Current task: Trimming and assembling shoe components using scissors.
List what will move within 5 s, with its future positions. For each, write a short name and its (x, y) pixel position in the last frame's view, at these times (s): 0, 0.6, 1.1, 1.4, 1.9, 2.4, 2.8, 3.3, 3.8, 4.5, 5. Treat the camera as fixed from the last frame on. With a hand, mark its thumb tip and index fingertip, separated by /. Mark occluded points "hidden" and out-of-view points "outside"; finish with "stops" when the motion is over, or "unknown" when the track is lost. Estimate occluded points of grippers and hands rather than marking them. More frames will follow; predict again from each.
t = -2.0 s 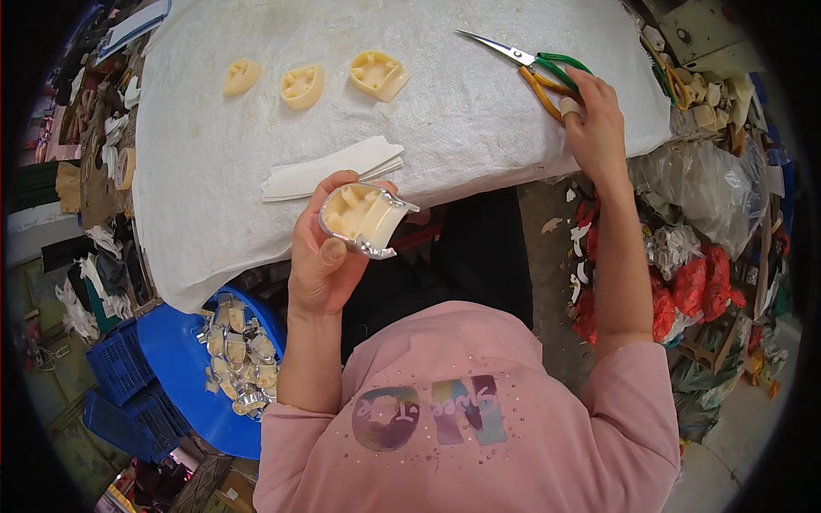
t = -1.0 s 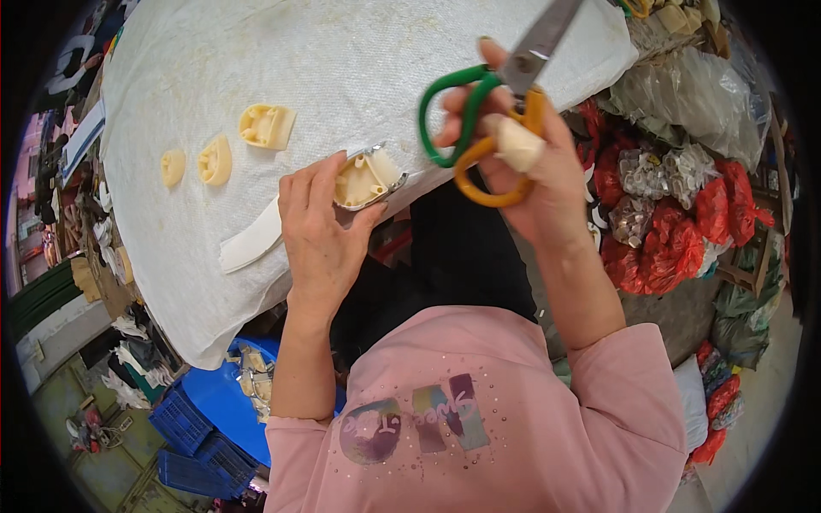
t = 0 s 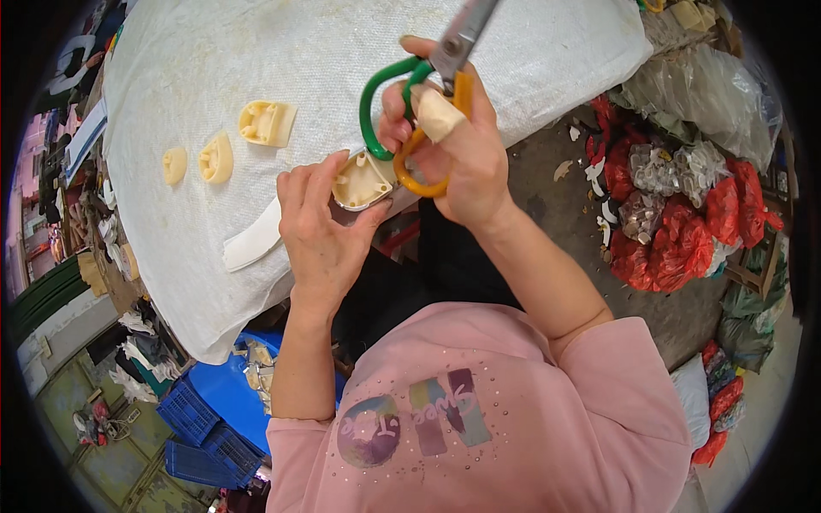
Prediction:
scissors with green and yellow handles: (436, 83) (522, 96) (463, 108) (443, 98) (414, 31) stops
silver-wrapped shoe heel: (364, 180) (359, 182) (361, 177) (362, 173) (385, 207) (306, 240) (243, 270) (235, 290) (241, 285) (241, 249) (226, 296)
left hand: (375, 207)/(345, 156) (371, 210)/(337, 165) (371, 205)/(341, 158) (367, 202)/(336, 158) (387, 229)/(353, 201) (324, 263)/(272, 246) (264, 265)/(214, 267) (254, 288)/(211, 292) (262, 285)/(213, 285) (247, 247)/(206, 259) (232, 301)/(201, 312)
right hand: (423, 97)/(403, 48) (517, 109)/(480, 49) (453, 124)/(420, 76) (433, 115)/(406, 66) (414, 67)/(412, 9) outside outside unknown

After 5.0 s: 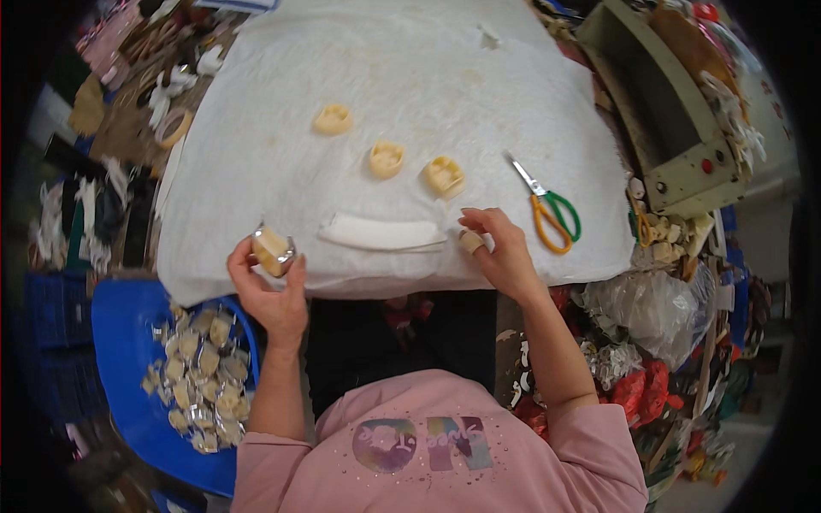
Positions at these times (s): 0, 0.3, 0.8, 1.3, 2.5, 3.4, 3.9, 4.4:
silver-wrapped shoe heel: (272, 250) (188, 354) (220, 331) stops
cream plastic shoe heel: (444, 176) (444, 176) (444, 176) (444, 176) (484, 209) (433, 308) (432, 309) (426, 300)
white-backed silver strip: hidden hidden hidden (353, 222) (359, 259) (377, 286) (382, 290) (387, 288)
left hand: (292, 259)/(250, 241) (202, 351)/(171, 350) (218, 327)/(188, 311) (384, 266)/(386, 247) (333, 259)/(362, 238) (379, 285)/(412, 260) stops
right hand: (466, 238)/(465, 214) (422, 257)/(416, 234) (399, 235)/(390, 230) (397, 228)/(390, 217) (488, 216)/(488, 192) (439, 308)/(450, 291) (445, 305)/(448, 295) (437, 302)/(437, 280)

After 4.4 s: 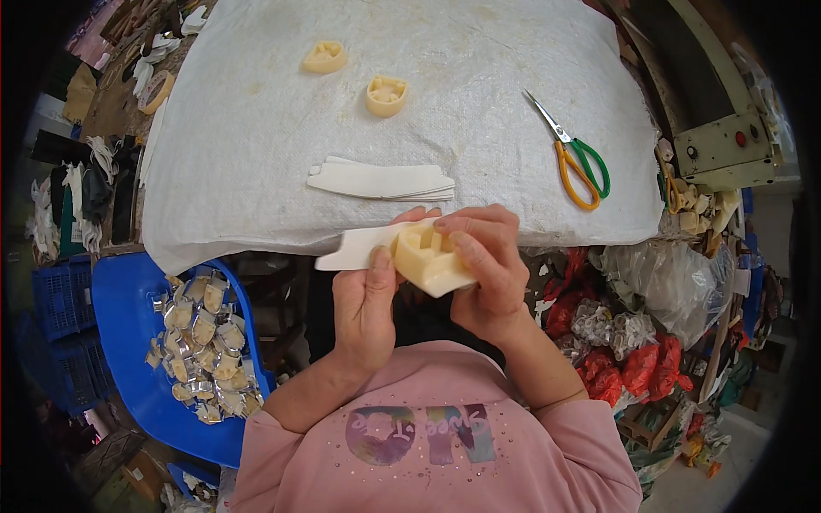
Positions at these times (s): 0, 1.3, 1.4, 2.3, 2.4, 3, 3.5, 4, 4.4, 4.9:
cream plastic shoe heel: (434, 258) (437, 250) (432, 254) (435, 261) (434, 265) (426, 274) (404, 245) (445, 278) (448, 279) (454, 295)
white-backed silver strip: (385, 242) (410, 254) (405, 257) (418, 256) (419, 258) (416, 262) (420, 220) (452, 255) (450, 261) (457, 272)
left hand: (376, 246)/(415, 214) (391, 258)/(411, 224) (393, 256)/(417, 225) (422, 285)/(414, 262) (426, 284)/(418, 268) (442, 291)/(426, 280) (404, 272)/(395, 269) (427, 300)/(428, 304) (430, 303)/(433, 304) (436, 306)/(434, 310)
right hand: (447, 259)/(447, 232) (455, 272)/(432, 255) (453, 274)/(430, 259) (457, 279)/(435, 259) (459, 283)/(434, 263) (458, 286)/(428, 268) (456, 291)/(450, 251) (495, 267)/(474, 255) (479, 286)/(459, 262) (463, 303)/(445, 245)

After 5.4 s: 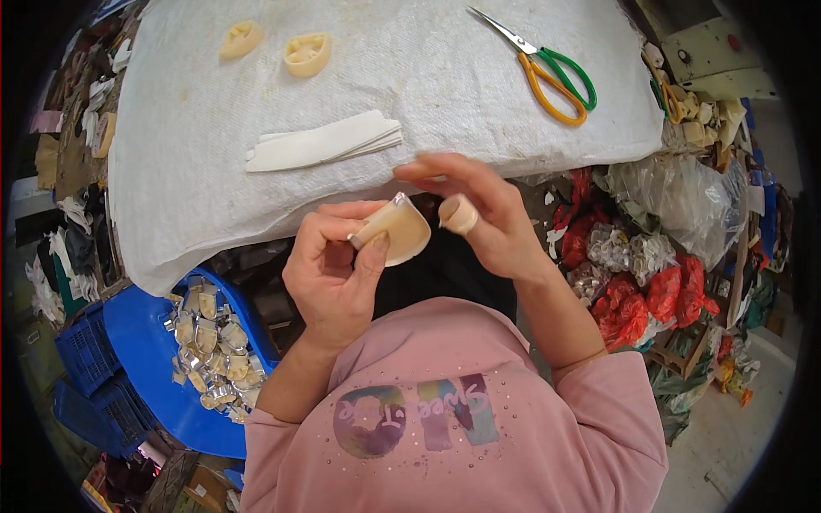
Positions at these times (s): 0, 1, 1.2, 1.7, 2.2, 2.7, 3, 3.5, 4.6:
cream plastic shoe heel: (394, 231) (415, 230) (426, 236) (424, 215) (393, 234) (400, 243) (413, 255) (376, 224) (404, 206)
white-backed silver strip: (399, 203) (435, 213) (423, 201) (391, 210) (372, 209) (388, 211) (392, 235) (373, 187) (415, 221)
left hand: (387, 238)/(368, 231) (398, 220)/(391, 216) (408, 222)/(399, 215) (423, 277)/(415, 227) (376, 224)/(388, 174) (377, 222)/(392, 174) (359, 222)/(394, 162) (332, 199)/(367, 163) (428, 247)/(385, 172)
right hand: (437, 203)/(415, 157) (447, 192)/(435, 179) (427, 211)/(429, 203) (430, 241)/(424, 139) (399, 265)/(407, 180) (416, 225)/(398, 187) (396, 210)/(382, 219) (405, 227)/(376, 179) (418, 208)/(416, 162)

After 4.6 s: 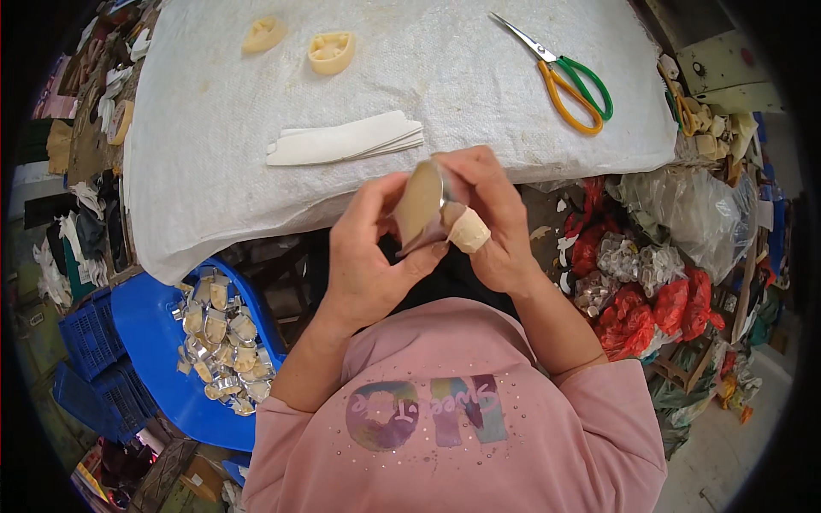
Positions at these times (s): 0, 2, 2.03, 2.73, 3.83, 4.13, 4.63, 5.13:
scissors with green and yellow handles: (557, 72) (557, 72) (557, 72) (552, 70) (526, 212) (515, 234) (598, 170) (640, 153)
cream plastic shoe heel: (423, 205) (401, 195) (403, 197) (458, 166) (449, 150) stops
white-backed silver strip: (434, 221) (394, 194) (379, 197) (427, 176) (422, 155) stops
left hand: (445, 246)/(406, 172) (421, 224)/(401, 154) (422, 228)/(401, 157) (460, 203)/(450, 134) (434, 177)/(453, 120) stops
right hand: (438, 207)/(437, 163) (449, 208)/(447, 155) (460, 202)/(460, 150) (583, 111)/(569, 64) (514, 240)/(489, 220) (498, 273)/(490, 241) (586, 226)/(587, 166) (618, 149)/(599, 96)

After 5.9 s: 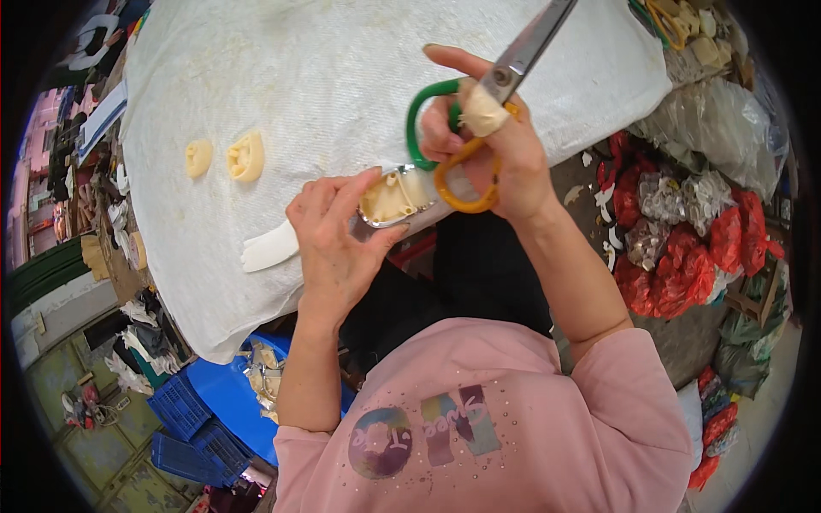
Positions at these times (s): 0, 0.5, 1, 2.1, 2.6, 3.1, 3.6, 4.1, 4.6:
scissors with green and yellow handles: (485, 109) (507, 122) (508, 192) (495, 86) (457, 34) (430, 64) stops
cream plastic shoe heel: (394, 198) (394, 193) (388, 194) (419, 173) (261, 380) (254, 371) stops
left hand: (391, 231)/(374, 172) (390, 226)/(375, 171) (392, 223)/(377, 169) (416, 201)/(392, 164) (278, 381)/(251, 390) (271, 380)/(241, 381) (303, 312)/(285, 302) (316, 299)/(299, 290) (315, 298)/(300, 289)
right hand: (466, 97)/(421, 59) (476, 112)/(432, 67) (493, 179)/(460, 123) (467, 81)/(470, 19) (494, 45)/(482, 10) (317, 226)/(288, 214) (316, 227)/(309, 220) (314, 228)/(308, 223) (317, 215)/(302, 211)

